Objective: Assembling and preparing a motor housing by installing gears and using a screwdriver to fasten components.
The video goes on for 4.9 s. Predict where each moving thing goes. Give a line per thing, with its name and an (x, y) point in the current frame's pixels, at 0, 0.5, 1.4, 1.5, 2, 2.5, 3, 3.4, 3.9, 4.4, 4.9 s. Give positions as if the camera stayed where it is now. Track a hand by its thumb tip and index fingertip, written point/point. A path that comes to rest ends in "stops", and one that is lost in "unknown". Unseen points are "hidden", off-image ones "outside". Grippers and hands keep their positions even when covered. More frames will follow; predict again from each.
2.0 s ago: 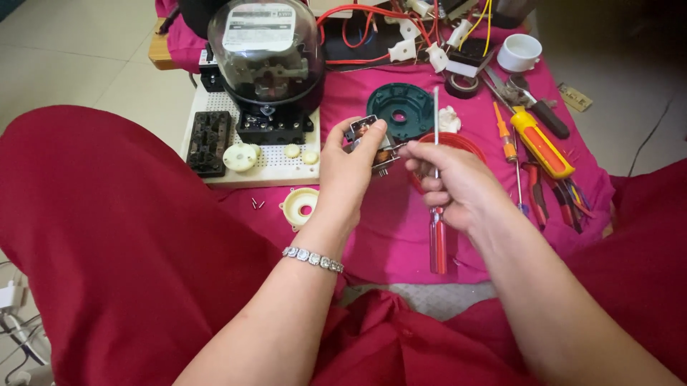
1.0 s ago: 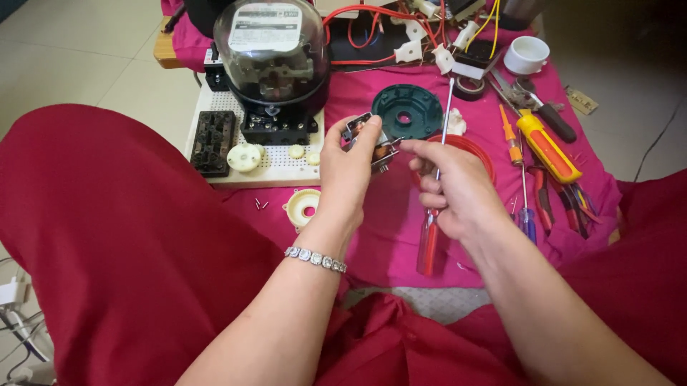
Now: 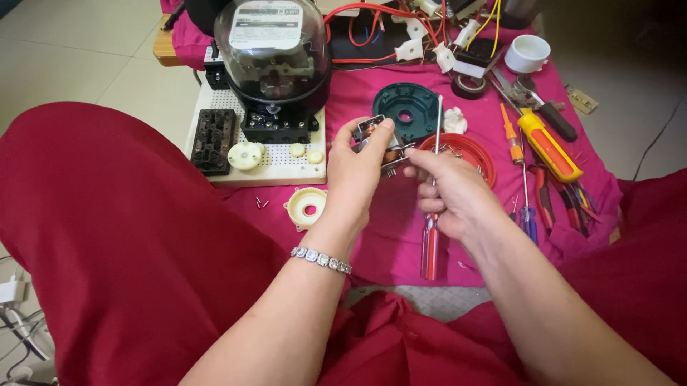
red-handled screwdriver: (434, 192) (436, 186) (452, 175) (481, 168) (497, 179) (510, 175) (449, 184) (434, 206) (438, 221) (430, 227) (433, 229)
motor stator with copper windings: (380, 145) (378, 144) (364, 141) (362, 142) (346, 137) (356, 139) (354, 137) (360, 136) (362, 129) stops
long metal screw: hidden (403, 158) (414, 150) (421, 155) (450, 176) stops
left hand: (393, 122)/(371, 120) (389, 119)/(369, 119) (360, 112)/(354, 123) (349, 108)/(353, 125) (327, 98)/(342, 120) (340, 112)/(358, 119) (332, 105)/(362, 123) (345, 105)/(359, 126) (336, 94)/(366, 123) (332, 100)/(368, 127) (343, 100)/(373, 122)
right hand: (406, 150)/(420, 161) (402, 156)/(409, 161) (422, 163)/(415, 160) (447, 146)/(447, 149) (462, 171)/(462, 172) (480, 166)/(483, 165) (429, 157)/(421, 124) (417, 174)/(401, 166) (438, 209)/(428, 190) (425, 207)/(413, 190) (427, 201)/(415, 187)

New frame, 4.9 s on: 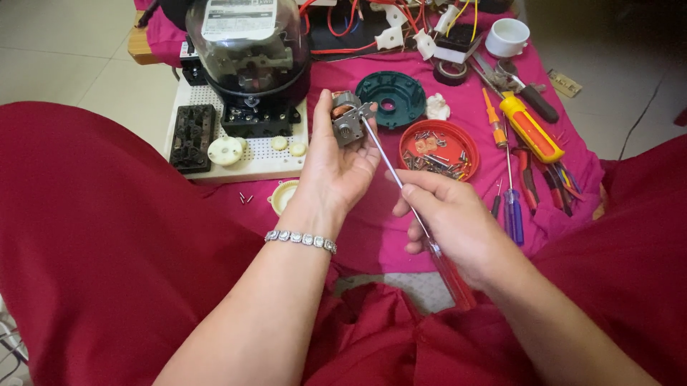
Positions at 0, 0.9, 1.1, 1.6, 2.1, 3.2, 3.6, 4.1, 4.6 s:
red-handled screwdriver: (416, 214) (374, 219) (380, 217) (417, 193) (427, 201) (433, 204) (431, 195) (426, 213) (429, 220)
motor stator with copper windings: (345, 114) (323, 106) (320, 109) (325, 104) (340, 122) (336, 126) (333, 125) (337, 127) (343, 128)
left hand: (319, 88)/(352, 111) (313, 88)/(321, 95) (306, 92)/(315, 95) (297, 83)/(325, 96) (329, 90)/(333, 103) (335, 100)/(324, 100) (331, 98)/(325, 100) (341, 101)/(333, 103) (349, 105)/(341, 102)
right hand: (408, 187)/(397, 173) (382, 234)/(355, 189) (386, 240)/(370, 206) (437, 203)/(405, 180) (443, 209)/(407, 181) (434, 210)/(427, 181) (438, 229)/(430, 190) (445, 207)/(407, 226) (428, 229)/(422, 232)

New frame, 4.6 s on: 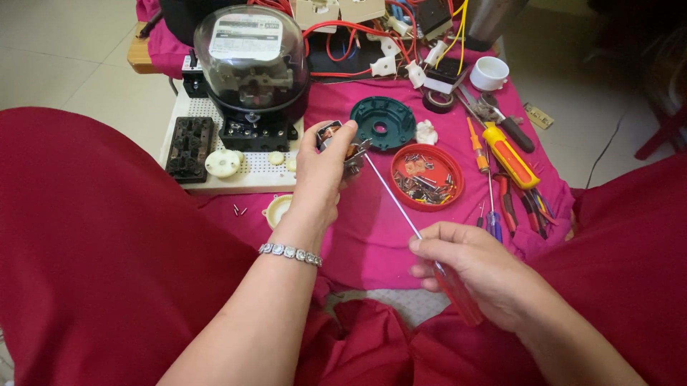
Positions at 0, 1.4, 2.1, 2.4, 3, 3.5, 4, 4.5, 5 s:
red-handled screwdriver: (420, 238) (427, 233) (432, 227) (431, 229) (439, 233) (435, 235) (443, 220) (444, 215) (438, 221)
motor stator with copper windings: (341, 147) (341, 149) (355, 152) (357, 150) (384, 159) (388, 159) (385, 156) (380, 151) (381, 151)
left hand: (349, 127)/(340, 123) (343, 122)/(330, 124) (356, 132)/(345, 126) (356, 131)/(345, 126) (389, 143)/(378, 124) (391, 144)/(381, 127) (388, 139)/(375, 122) (385, 135)/(371, 119) (383, 135)/(370, 120)
right hand: (418, 247)/(412, 249) (395, 201)/(397, 202) (402, 187)/(398, 187) (398, 180)/(393, 184) (408, 163)/(415, 173) (411, 169)/(414, 173) (410, 168)/(416, 172) (410, 160)/(415, 166) (401, 168)/(404, 170)

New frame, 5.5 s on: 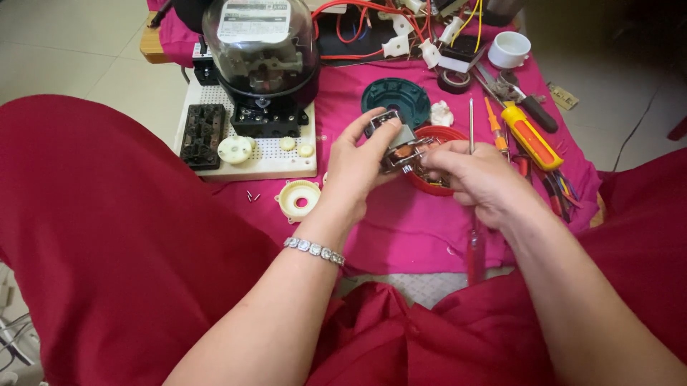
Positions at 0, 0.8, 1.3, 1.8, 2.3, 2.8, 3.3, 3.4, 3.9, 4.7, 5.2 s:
red-handled screwdriver: (473, 195) (501, 194) (461, 185) (445, 195) (448, 181) (444, 181) (446, 185) (447, 187) (440, 190) (438, 192) (445, 191)
motor stator with copper windings: (397, 138) (371, 136) (365, 138) (387, 136) (402, 135) (397, 134) (410, 138) (411, 140) (405, 143) (398, 147) (405, 143)
motor rotor with metal end bracket: (406, 154) (381, 144) (373, 139) (395, 141) (415, 144) (410, 145) (419, 154) (419, 156) (417, 158) (406, 163) (412, 160)
U-shaped metal motor bracket: (384, 120) hidden hidden hidden (386, 118) (380, 119) (399, 117) (397, 118) (392, 119) (329, 115) (307, 127)
left hand: (398, 119)/(380, 109) (361, 113)/(350, 116) (347, 114)/(362, 127) (388, 111)/(375, 114) (408, 121)/(384, 106) (399, 117)/(379, 107) (387, 112)/(393, 105) (385, 112)/(389, 106) (385, 119)/(386, 107) (321, 114)/(314, 110) (291, 129)/(295, 130)
right hand: (427, 163)/(426, 160) (472, 152)/(471, 154) (434, 147)/(427, 124) (410, 136)/(415, 146) (398, 147)/(420, 121) (388, 153)/(416, 122) (402, 146)/(416, 134) (401, 149)/(416, 137) (396, 153)/(409, 137) (392, 148)/(407, 143) (403, 141)/(413, 145)

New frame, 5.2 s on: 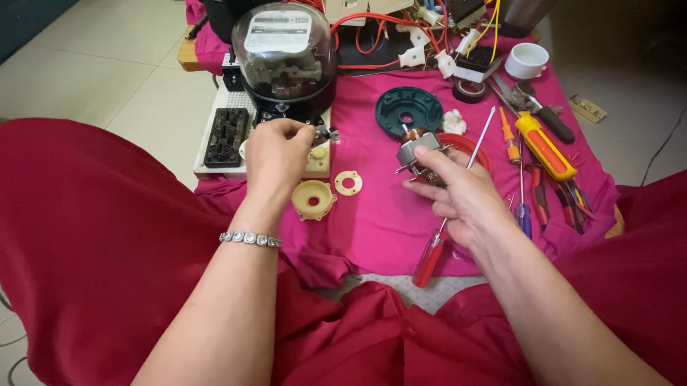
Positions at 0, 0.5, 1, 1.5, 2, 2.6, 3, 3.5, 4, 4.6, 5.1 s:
red-handled screwdriver: (456, 197) (454, 197) (454, 201) (454, 202) (448, 199) (442, 194) (442, 196) (445, 197) (442, 197) (439, 199) (436, 203)
motor stator with copper windings: (419, 149) (415, 150) (415, 154) (415, 153) (407, 153) (390, 145) (363, 134) (300, 139) (271, 190) (247, 199) (246, 200)
motor rotor with metal end bracket: (425, 166) (422, 168) (423, 171) (421, 171) (415, 170) (402, 158) (397, 159) (399, 159) (396, 161) (392, 162) (388, 164)
U-shaped metal motor bracket: (325, 133) (299, 130) (367, 143) (360, 149) stops
left hand: (310, 134)/(314, 135) (280, 134)/(281, 133) (355, 138)/(359, 136) (352, 137)/(356, 128) (389, 130)/(380, 132) (391, 129)/(382, 125) (364, 111)/(360, 112) (332, 134)/(313, 133) (284, 206)/(276, 180) (253, 207)/(253, 182) (258, 204)/(244, 177)
right hand: (416, 148)/(426, 152) (412, 148)/(425, 155) (412, 152)/(429, 160) (413, 150)/(426, 159) (402, 156)/(415, 154) (391, 162)/(403, 148) (397, 161)/(404, 158) (402, 158)/(410, 161) (398, 159)/(409, 164) (394, 163)/(401, 166) (388, 162)/(397, 167)

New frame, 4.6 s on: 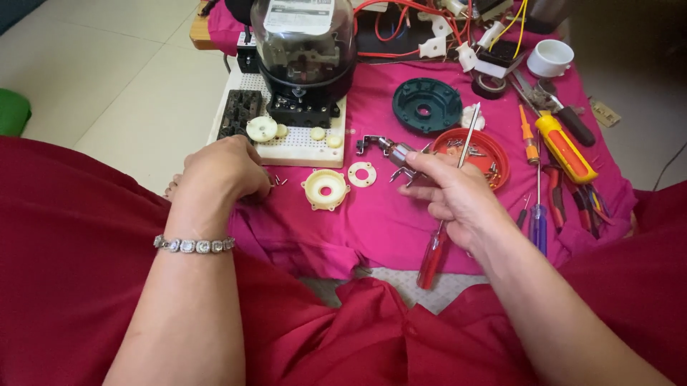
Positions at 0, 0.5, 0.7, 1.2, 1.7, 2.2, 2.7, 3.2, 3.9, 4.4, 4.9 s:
red-handled screwdriver: (451, 197) (446, 201) (443, 199) (431, 211) (447, 188) (432, 198) (399, 165) (529, 166) hidden hidden hidden
motor rotor with metal end bracket: (404, 157) (399, 158) (401, 156) (389, 165) (393, 165) (389, 165) (386, 165) (395, 171) stops
dark green round housing cover: (427, 106) (427, 106) (427, 106) (427, 106) (427, 106) (427, 106) (427, 106) (427, 106) (427, 106) (427, 106) (411, 86)
small white lumpy piece: (472, 117) (472, 117) (472, 117) (472, 117) (472, 117) (472, 117) (472, 117) (472, 117) (472, 117) (468, 95) (460, 81)
left hand: (258, 196)/(259, 170) (264, 193)/(250, 165) (262, 167)/(246, 148) (356, 181)/(354, 162) (394, 188)/(394, 180) (431, 176)/(430, 178) (367, 125)/(371, 131) (403, 184)/(405, 155) (401, 166)/(404, 150) (383, 138)/(386, 126) (399, 92)/(386, 98)
right hand: (406, 158)/(412, 161) (400, 156)/(408, 162) (395, 162)/(414, 161) (377, 172)/(408, 168) (445, 116)/(428, 126) (431, 134)/(405, 142) (399, 180)/(396, 150) (517, 167)/(522, 154) (475, 112)/(474, 101) (447, 93)/(472, 102) (443, 81)/(452, 72)

